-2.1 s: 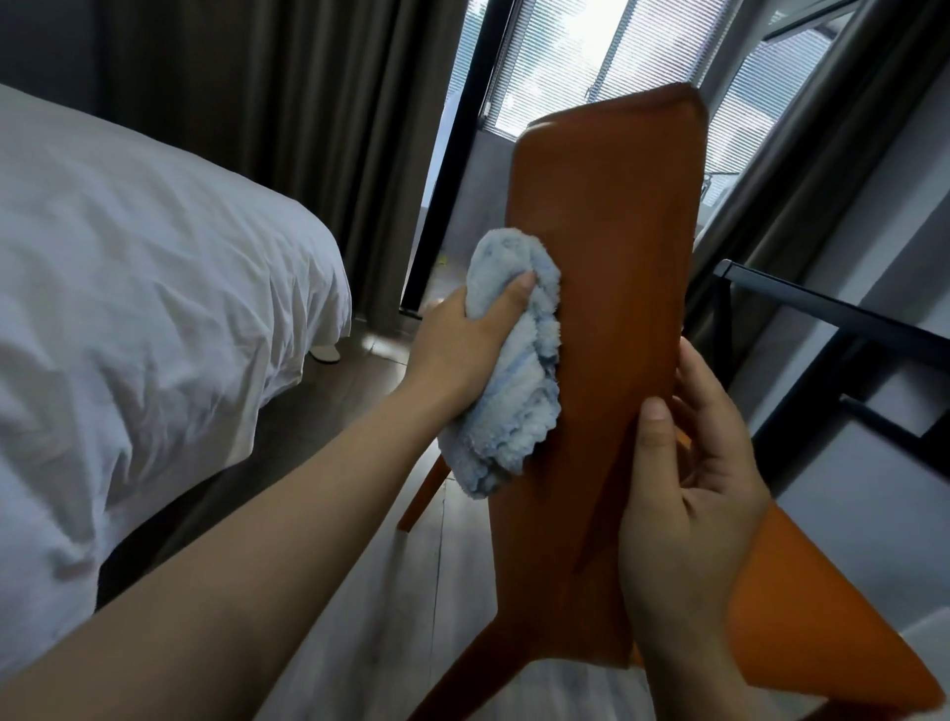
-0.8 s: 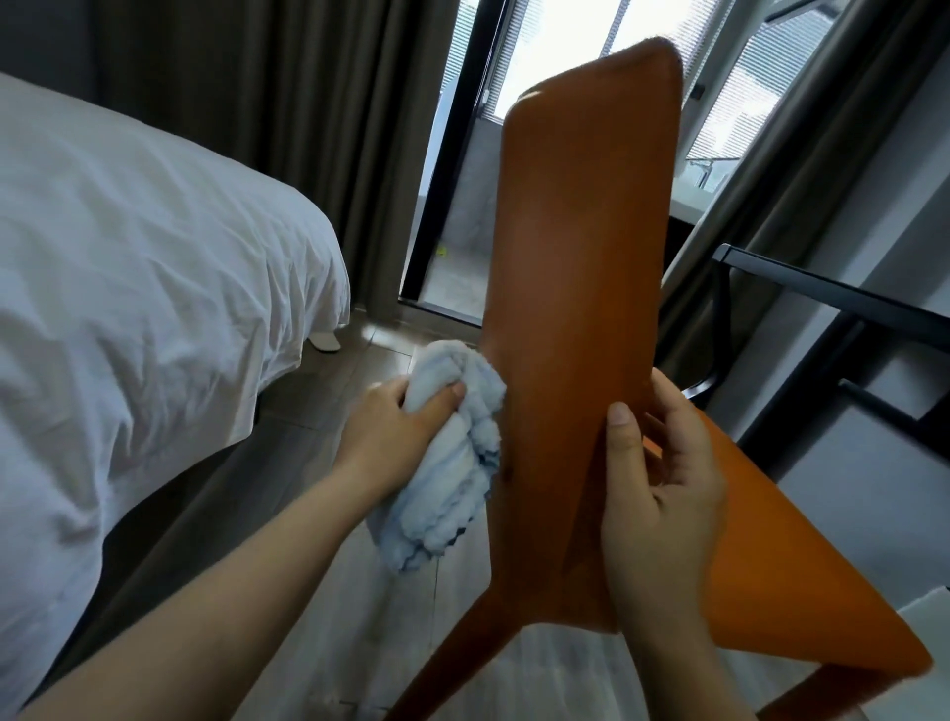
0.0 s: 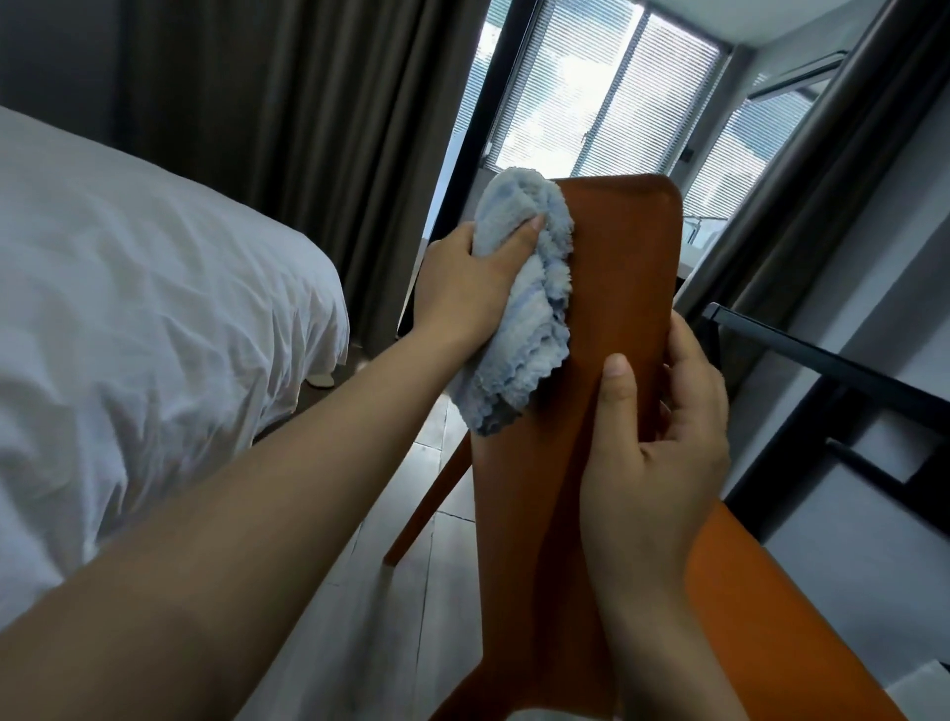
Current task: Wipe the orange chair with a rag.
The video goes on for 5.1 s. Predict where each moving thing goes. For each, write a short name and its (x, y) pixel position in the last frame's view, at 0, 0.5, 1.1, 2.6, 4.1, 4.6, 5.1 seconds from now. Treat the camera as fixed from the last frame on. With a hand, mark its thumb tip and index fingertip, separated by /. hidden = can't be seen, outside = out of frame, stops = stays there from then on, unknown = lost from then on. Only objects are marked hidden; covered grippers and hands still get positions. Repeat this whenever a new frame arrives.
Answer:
light blue striped rag: (520, 302) (491, 384) (454, 554) (497, 289) hidden hidden hidden
left hand: (539, 213)/(521, 241) (503, 308)/(495, 331) (462, 489)/(463, 511) (498, 213)/(493, 244) unknown
right hand: (624, 360)/(669, 307) (616, 444)/(672, 384) (608, 461)/(663, 405) (629, 297)/(666, 239) unknown

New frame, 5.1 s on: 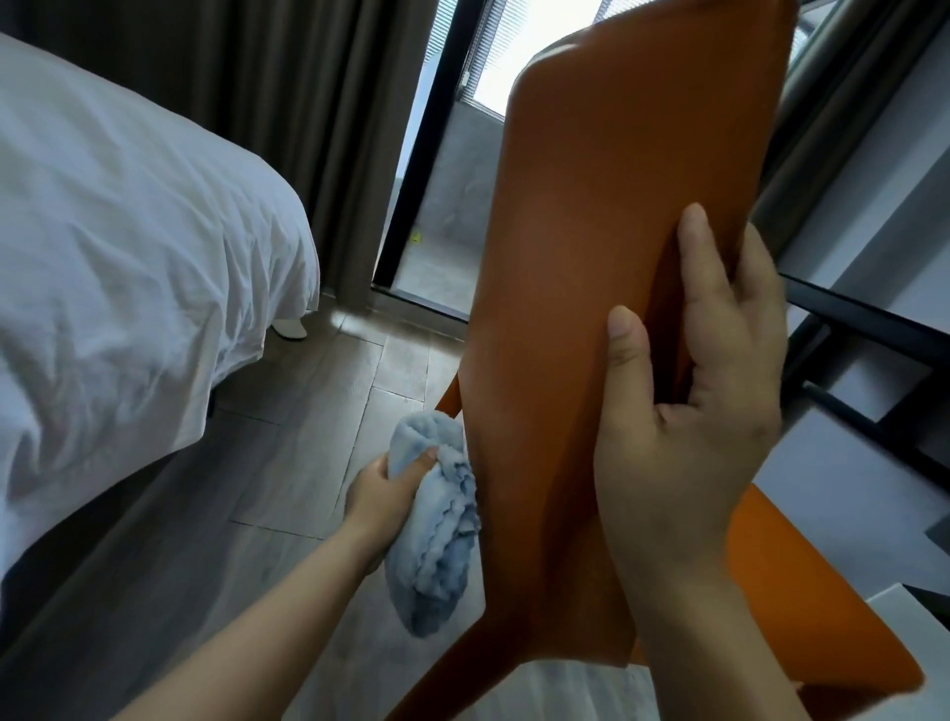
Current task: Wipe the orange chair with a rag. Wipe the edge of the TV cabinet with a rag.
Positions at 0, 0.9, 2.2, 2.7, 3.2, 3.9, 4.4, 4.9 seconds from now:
light blue striped rag: hidden (541, 712) outside hidden hidden hidden hidden hidden

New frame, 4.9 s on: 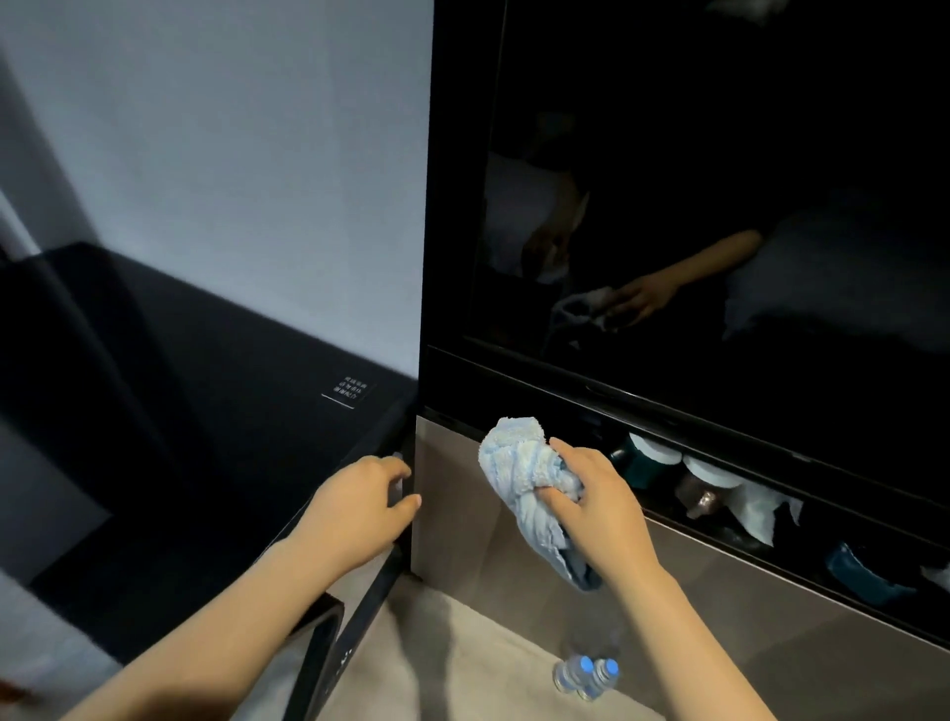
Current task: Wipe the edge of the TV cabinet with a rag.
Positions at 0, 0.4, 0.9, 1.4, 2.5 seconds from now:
light blue striped rag: (531, 494) (513, 433) (498, 424) (500, 414) (491, 403)
left hand: (422, 492)/(416, 464) (424, 450)/(421, 447) (409, 436)/(406, 435) (415, 441)/(411, 437) (400, 439)/(399, 435)
right hand: (542, 483)/(552, 433) (528, 430)/(525, 414) (511, 428)/(514, 417) (518, 425)/(517, 419) (501, 443)/(504, 415)

